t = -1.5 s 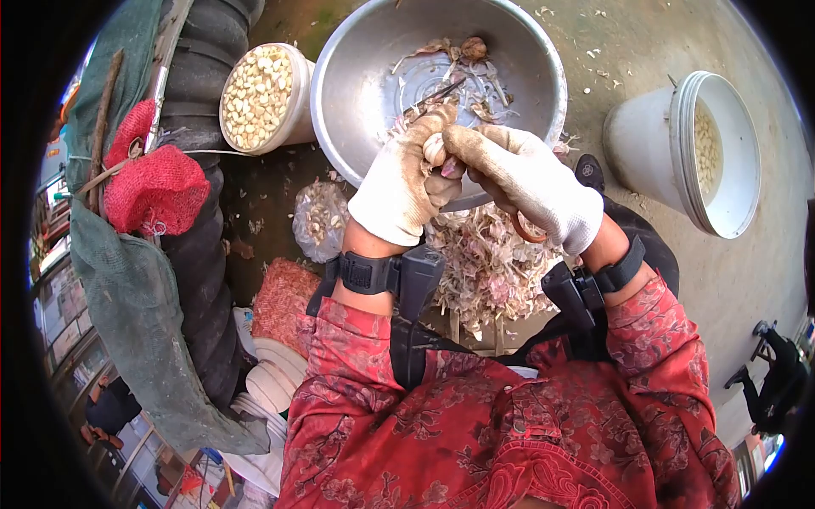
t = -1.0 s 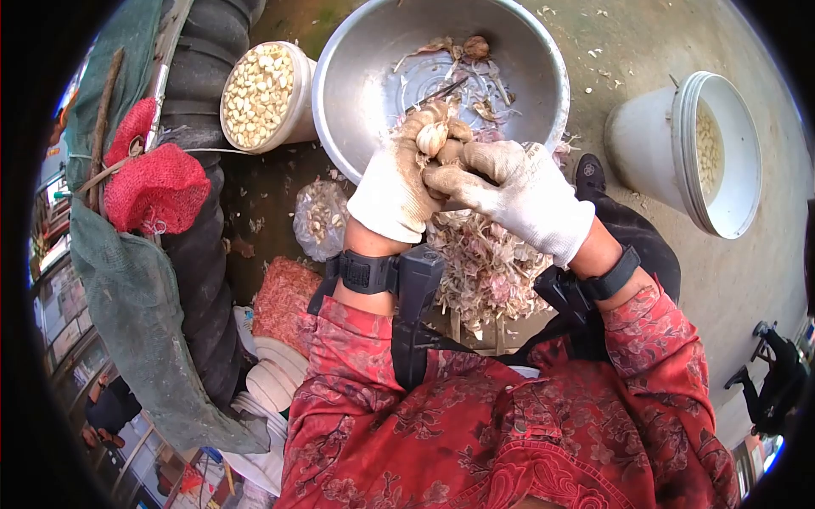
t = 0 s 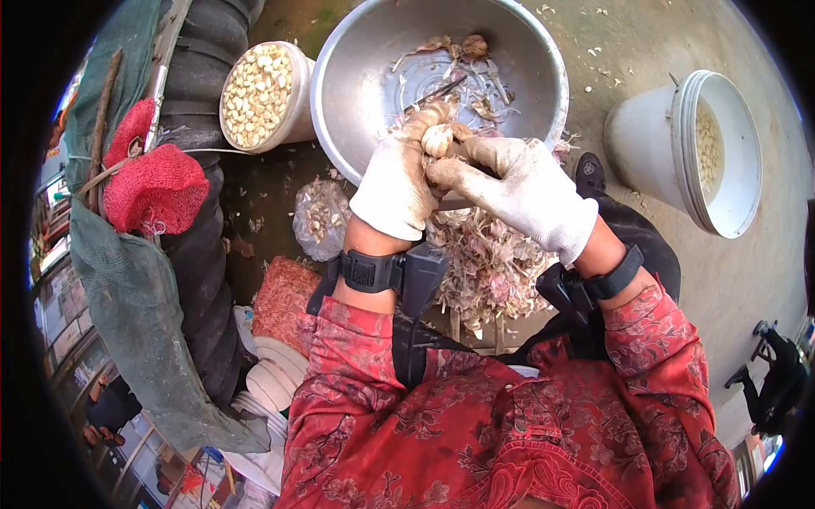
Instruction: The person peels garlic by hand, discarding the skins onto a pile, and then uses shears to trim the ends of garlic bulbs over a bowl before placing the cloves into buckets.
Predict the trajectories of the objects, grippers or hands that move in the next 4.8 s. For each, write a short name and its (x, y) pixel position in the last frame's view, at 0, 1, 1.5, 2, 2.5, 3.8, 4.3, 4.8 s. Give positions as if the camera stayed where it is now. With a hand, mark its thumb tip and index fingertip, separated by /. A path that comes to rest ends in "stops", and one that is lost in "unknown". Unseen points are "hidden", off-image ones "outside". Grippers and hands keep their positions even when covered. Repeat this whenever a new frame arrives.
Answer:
garlic bulb: (437, 140) (424, 135) (400, 121) (415, 115) (435, 107) (435, 105) (434, 99) (436, 108)
left hand: (459, 161)/(454, 117) (447, 140)/(450, 123) (383, 104)/(390, 106) (397, 95)/(414, 100) (446, 117)/(447, 95) (435, 119)/(440, 98) (434, 118)/(437, 90) (449, 119)/(443, 99)
right hand: (441, 175)/(442, 172) (437, 187)/(441, 175) (443, 119)/(466, 123) (429, 91)/(426, 123) (458, 87)/(443, 107) (455, 89)/(446, 111) (465, 90)/(450, 106) (457, 89)/(441, 109)

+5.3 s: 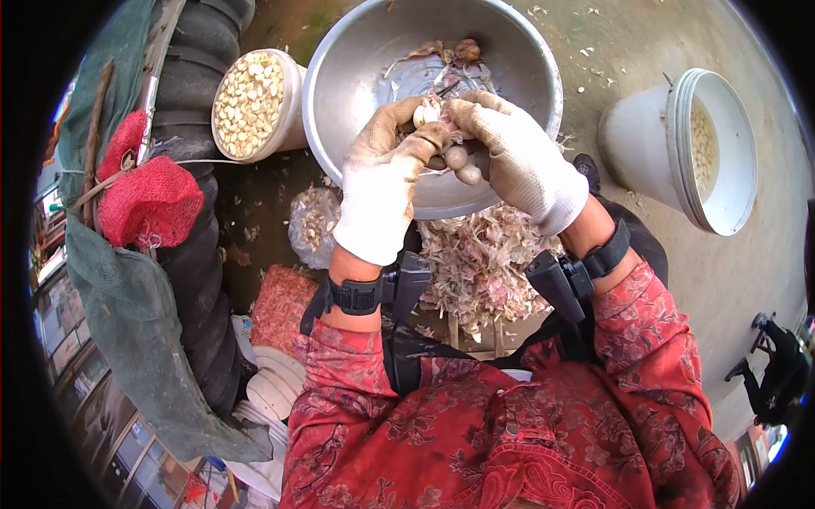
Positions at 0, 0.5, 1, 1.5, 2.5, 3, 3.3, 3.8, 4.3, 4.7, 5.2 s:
garlic bulb: (430, 115) (426, 110) (432, 120) (422, 113) (430, 130) (425, 131) (417, 127) (419, 129) (430, 143) (433, 144) (440, 141)
left hand: (442, 127)/(434, 108) (437, 133)/(434, 103) (435, 132)/(443, 112) (420, 125)/(423, 104) (444, 136)/(442, 120) (436, 141)/(446, 128) (425, 138)/(437, 124) (424, 135)/(439, 118) (457, 144)/(456, 140) (456, 145)/(455, 135) (448, 140)/(453, 136)
right hand: (457, 105)/(439, 121) (448, 105)/(440, 123) (454, 106)/(449, 133) (465, 105)/(453, 133) (452, 124)/(449, 140) (449, 127)/(448, 142) (445, 123)/(443, 139) (467, 109)/(454, 125) (470, 111)/(467, 130) (471, 108)/(468, 127) (465, 118)/(459, 137)

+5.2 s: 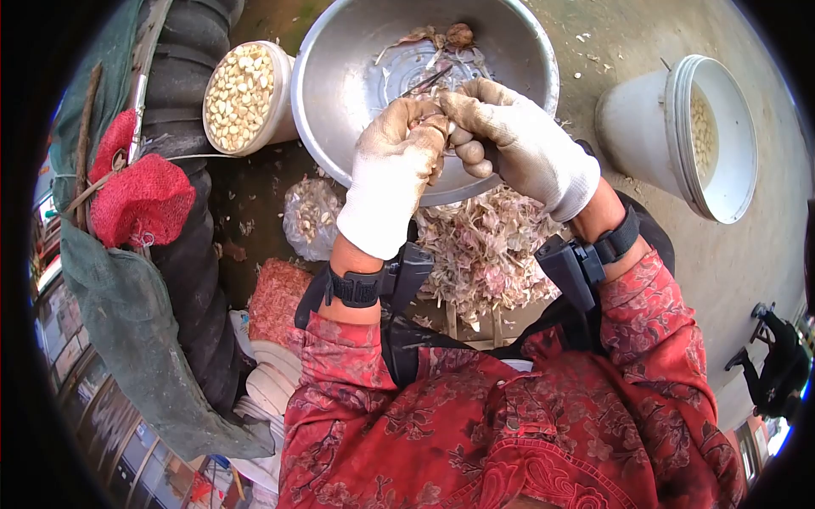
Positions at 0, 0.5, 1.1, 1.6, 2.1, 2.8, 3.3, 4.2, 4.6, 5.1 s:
garlic bulb: (430, 123) (429, 128) (401, 126) (412, 106) (430, 112) (442, 119) (436, 116) (461, 119) (449, 129) (441, 143)
left hand: (439, 122)/(445, 119) (425, 121)/(437, 115) (377, 102)/(404, 98) (403, 115)/(418, 87) (441, 125)/(433, 96) (456, 135)/(453, 105) (457, 135)/(460, 111) (477, 132)/(471, 108) (470, 150)/(442, 122) (469, 156)/(452, 137)
right hand: (456, 99)/(450, 119) (446, 100)/(441, 118) (429, 136)/(427, 121) (495, 85)/(467, 104) (472, 80)/(462, 94) (448, 93)/(454, 120) (458, 98)/(455, 115) (507, 101)/(480, 122) (464, 125)/(469, 140) (458, 131)/(454, 136)

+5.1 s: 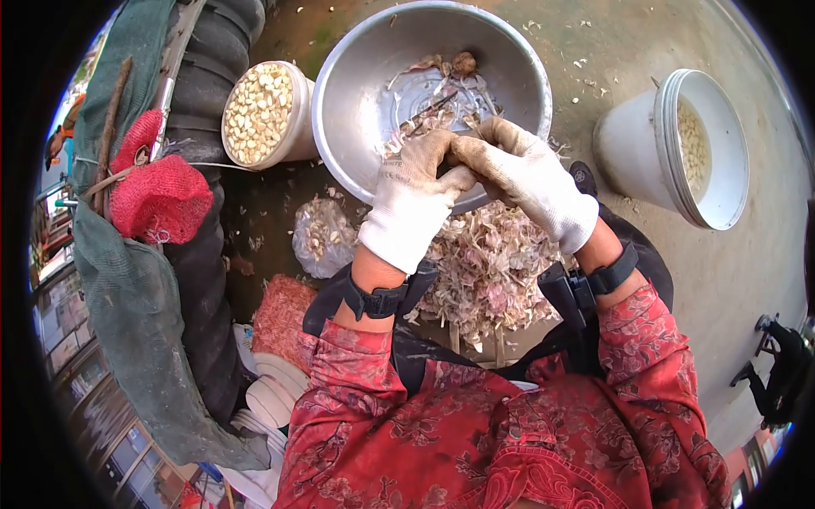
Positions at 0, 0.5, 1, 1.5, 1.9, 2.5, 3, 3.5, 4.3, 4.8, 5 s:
garlic bulb: (448, 158) (467, 158) (471, 148) (476, 137) (477, 139) (467, 135) (465, 140) (469, 138) (466, 152) (469, 151) (479, 149)
left hand: (472, 170)/(458, 154) (483, 170)/(474, 161) (487, 166)/(472, 155) (479, 149)/(481, 127) (475, 148)/(467, 124) (450, 142)/(462, 130) (443, 146)/(461, 140) (445, 137)/(471, 131) (442, 145)/(460, 140) (449, 145)/(464, 134) (461, 146)/(475, 132)
right hand: (463, 145)/(460, 152) (478, 135)/(479, 162) (499, 127)/(496, 156) (510, 114)/(501, 138) (515, 112)/(492, 143) (484, 126)/(471, 148) (486, 123)/(468, 147) (495, 123)/(474, 156) (493, 138)/(483, 168) (500, 129)/(485, 162) (501, 124)/(493, 158)

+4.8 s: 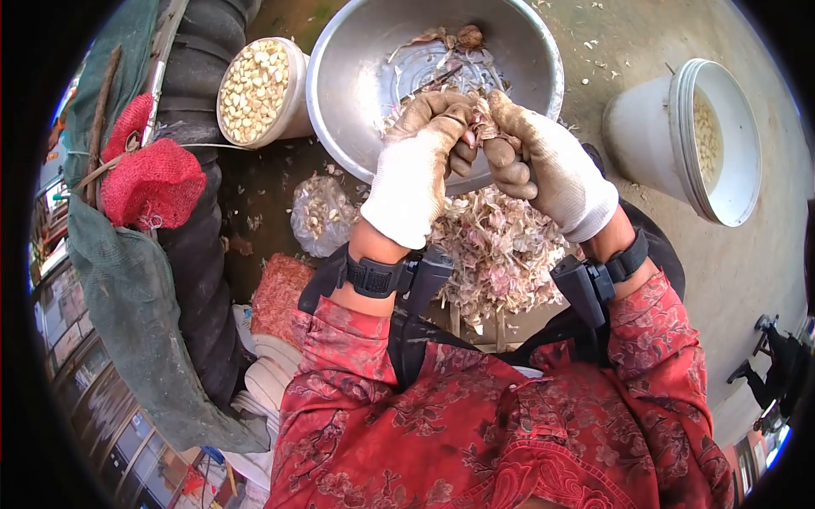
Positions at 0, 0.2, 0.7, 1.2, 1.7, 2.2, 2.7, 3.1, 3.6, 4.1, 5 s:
garlic bulb: (475, 127) (486, 125) (474, 130) (472, 123) (478, 127) (477, 136) (499, 112) (444, 174) (469, 261) (487, 327) (514, 397)
left hand: (453, 120)/(469, 108) (466, 121)/(481, 107) (453, 121)/(464, 114) (417, 100)/(451, 95) (466, 123)/(484, 135) (467, 138)/(487, 147) (436, 108)/(458, 113) (384, 112)/(399, 115) (462, 256)/(474, 237) (463, 307)/(461, 284) (481, 405)/(490, 381)
right hand: (509, 104)/(492, 139) (511, 99)/(501, 135) (502, 113)/(490, 149) (505, 108)/(499, 136) (507, 110)/(491, 150) (504, 112)/(487, 162) (526, 89)/(518, 127) (466, 160)/(468, 189) (480, 244)/(492, 275) (526, 332)/(515, 350) (557, 382)/(504, 388)

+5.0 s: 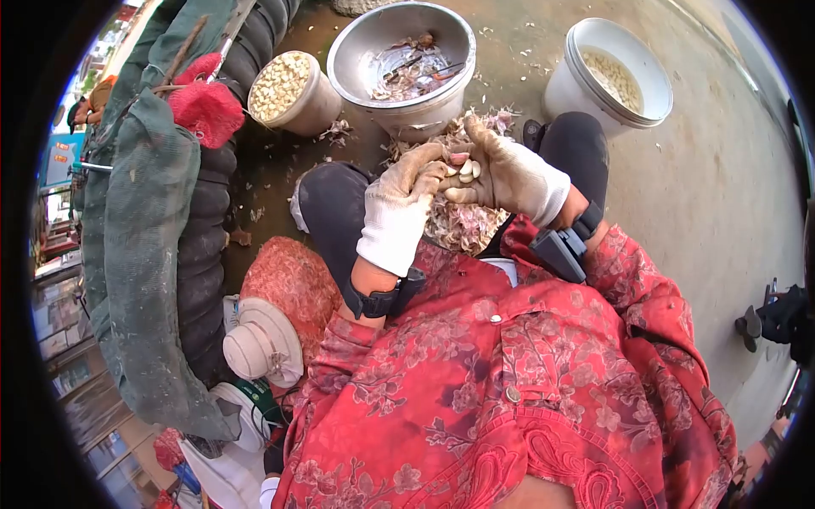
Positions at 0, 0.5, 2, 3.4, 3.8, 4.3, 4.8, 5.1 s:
garlic bulb: (458, 163) (450, 166) (414, 170) (437, 182) (441, 178) (440, 158) (437, 168) (434, 173)
left hand: (433, 173)/(435, 149) (446, 163)/(447, 155) (396, 147)/(418, 146) (437, 166)/(455, 170) (441, 160)/(454, 165) (435, 144)/(447, 149) (433, 142)/(443, 146) (438, 153)/(452, 148)
right hand: (478, 121)/(446, 150) (473, 131)/(435, 156) (468, 143)/(451, 150) (454, 159)/(444, 158) (454, 156)/(445, 152) (464, 132)/(452, 135) (504, 100)/(463, 122) (520, 85)/(484, 102)

